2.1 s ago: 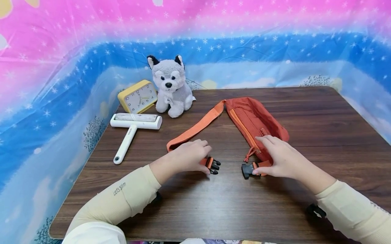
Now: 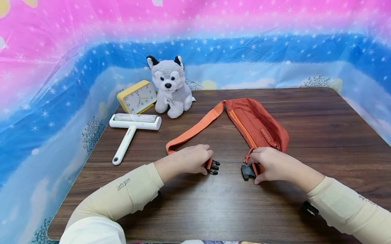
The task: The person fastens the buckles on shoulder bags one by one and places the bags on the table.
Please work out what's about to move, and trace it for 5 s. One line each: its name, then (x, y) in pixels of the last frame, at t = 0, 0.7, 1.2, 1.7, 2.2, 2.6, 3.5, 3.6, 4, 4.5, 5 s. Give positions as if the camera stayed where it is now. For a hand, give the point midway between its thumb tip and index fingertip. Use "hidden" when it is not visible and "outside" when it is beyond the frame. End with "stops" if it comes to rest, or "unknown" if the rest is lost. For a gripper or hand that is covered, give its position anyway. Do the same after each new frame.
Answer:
left hand: (203, 167) (204, 163) (205, 160) (205, 157) (207, 156) (208, 155) (210, 155) (210, 155) (211, 156) stops
right hand: (245, 171) (245, 166) (244, 163) (243, 159) (243, 158) (241, 158) (239, 158) stops

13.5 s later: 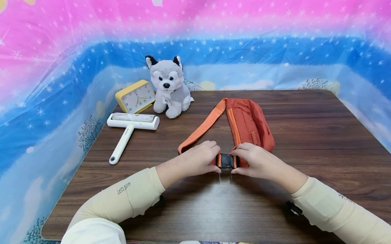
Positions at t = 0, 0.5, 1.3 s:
left hand: (215, 162) (212, 165) (211, 170)
right hand: (226, 162) (224, 165) (222, 169)

